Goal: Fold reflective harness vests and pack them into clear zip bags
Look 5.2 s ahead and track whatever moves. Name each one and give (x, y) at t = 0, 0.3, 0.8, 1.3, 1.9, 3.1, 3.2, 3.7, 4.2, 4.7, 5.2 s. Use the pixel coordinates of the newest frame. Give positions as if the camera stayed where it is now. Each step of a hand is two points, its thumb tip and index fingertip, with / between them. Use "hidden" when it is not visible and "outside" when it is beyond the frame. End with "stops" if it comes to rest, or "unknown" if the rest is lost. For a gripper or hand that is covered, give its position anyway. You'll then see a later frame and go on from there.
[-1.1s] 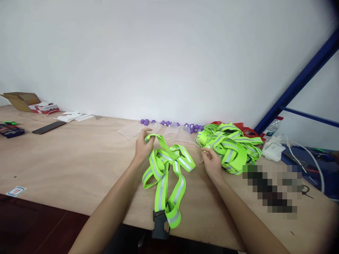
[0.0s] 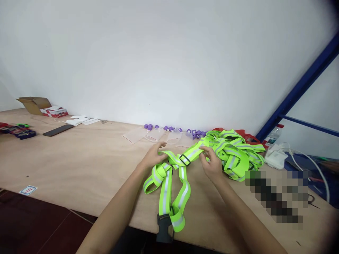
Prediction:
neon green reflective harness vest: (172, 176) (169, 179) (164, 176) (162, 165) (171, 157) (175, 171) (176, 171) (179, 169) (179, 170) (175, 167) (174, 160)
left hand: (168, 155)/(168, 145) (178, 168)/(180, 152) (158, 135)/(157, 136) (146, 132)/(144, 130) (140, 131)/(130, 126) (140, 147)/(129, 148) (141, 136)/(133, 140) (192, 211)/(196, 196) (180, 171)/(176, 176) (167, 166)/(158, 167) (162, 156)/(159, 163)
right hand: (199, 152)/(198, 148) (182, 149)/(180, 143) (172, 184)/(173, 188) (191, 197)/(185, 194) (191, 166)/(196, 170) (200, 158)/(193, 165) (200, 156)/(193, 162) (193, 165)/(192, 168) (192, 163)/(191, 166) (185, 175)/(180, 163) (192, 167)/(188, 167)

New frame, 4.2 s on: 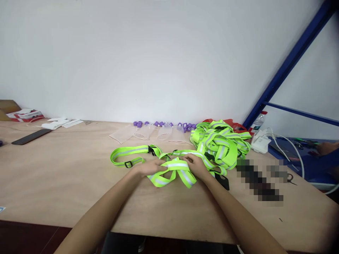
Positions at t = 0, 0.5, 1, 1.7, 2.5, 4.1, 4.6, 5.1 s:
neon green reflective harness vest: (171, 167) (166, 164) (165, 157) (166, 158) (168, 157) (163, 181) (164, 174) (164, 171)
left hand: (170, 168)/(168, 173) (158, 164)/(149, 166) (152, 154)/(150, 161) (153, 152)/(150, 156) (167, 161)/(163, 140) (154, 161)/(158, 163) (153, 154)/(153, 152) unknown
right hand: (183, 158)/(182, 161) (177, 171)/(171, 159) (183, 162)/(180, 162) (181, 164)/(184, 167) (180, 160)/(179, 162) (184, 157)/(185, 158) (184, 159)/(190, 160) (179, 158)/(189, 161)

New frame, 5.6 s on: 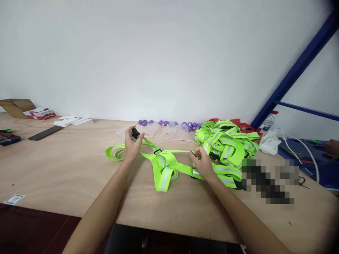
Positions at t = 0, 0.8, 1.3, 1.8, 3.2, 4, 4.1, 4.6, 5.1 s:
neon green reflective harness vest: (169, 164) (167, 156) (166, 152) (167, 150) (172, 153) (174, 154) (174, 153) (175, 152) (178, 155)
left hand: (143, 133)/(136, 126) (125, 130)/(119, 132) (120, 127)/(118, 130) (110, 127)/(102, 131) (140, 143)/(135, 141) (151, 148)/(149, 150) (151, 147)/(150, 150) (148, 144)/(147, 148) (160, 149)/(159, 156)
right hand: (189, 152)/(197, 156) (192, 152)/(196, 142) (180, 166)/(176, 160) (192, 159)/(190, 156) (184, 159)/(181, 155) (175, 168)/(170, 159) (176, 167)/(172, 158) (177, 165)/(175, 155) (174, 171)/(169, 160)

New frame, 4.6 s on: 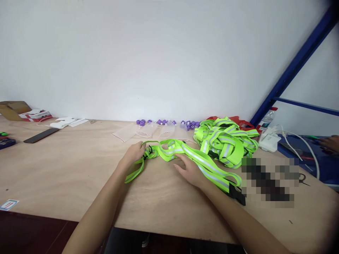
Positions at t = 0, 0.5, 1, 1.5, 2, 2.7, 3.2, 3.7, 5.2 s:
neon green reflective harness vest: (174, 152) (176, 155) (178, 156) (171, 160) (172, 159) (171, 158) (172, 155) (172, 158) (173, 158)
left hand: (146, 144)/(145, 148) (158, 149)/(157, 156) (149, 143)/(149, 145) (130, 136)/(130, 136) (165, 163)/(159, 164) (168, 160)/(163, 162) (171, 154)/(167, 156) (167, 150)/(170, 151) (171, 157)/(176, 153)
right hand: (176, 165)/(173, 155) (173, 171)/(167, 160) (173, 168)/(175, 174) (178, 188)/(181, 200) (178, 162)/(179, 173) (175, 173)/(169, 158) (169, 178)/(166, 161) (171, 173)/(169, 158) (177, 167)/(175, 154)

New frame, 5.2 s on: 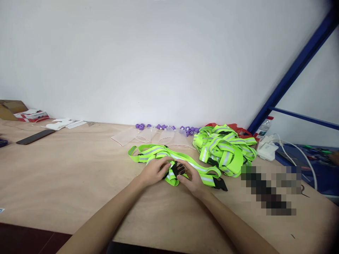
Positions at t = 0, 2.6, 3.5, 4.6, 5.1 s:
neon green reflective harness vest: (172, 165) (155, 185) (158, 184) (159, 191) (158, 189)
left hand: (171, 164)/(176, 160) (74, 169)/(53, 163) (142, 181)/(133, 184) (165, 245)/(173, 218) outside/(216, 231)
right hand: (177, 175)/(174, 161) (226, 209)/(219, 203) (172, 205)/(168, 192) (267, 238)/(262, 217) (274, 238)/(267, 218)

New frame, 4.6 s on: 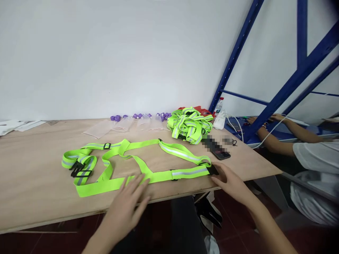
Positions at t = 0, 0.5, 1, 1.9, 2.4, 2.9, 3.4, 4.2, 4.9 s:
neon green reflective harness vest: (139, 165) (138, 165) (135, 167) (136, 161) (135, 161) (136, 161) (135, 161) (133, 161) (135, 160)
left hand: (146, 197)/(151, 179) (183, 199)/(182, 179) (191, 170)/(194, 158) (182, 171)/(183, 153) (177, 176)/(178, 171) (172, 176)/(177, 165) (178, 179)/(180, 155) (179, 181)/(185, 168) (169, 156)/(168, 158)
right hand: (213, 174)/(211, 163) (215, 172)/(214, 163) (215, 158)/(212, 156) (202, 156)/(204, 150) (194, 164)/(192, 154) (202, 164)/(200, 152) (195, 166)/(192, 152) (205, 145)/(213, 134) (193, 137)/(193, 133)

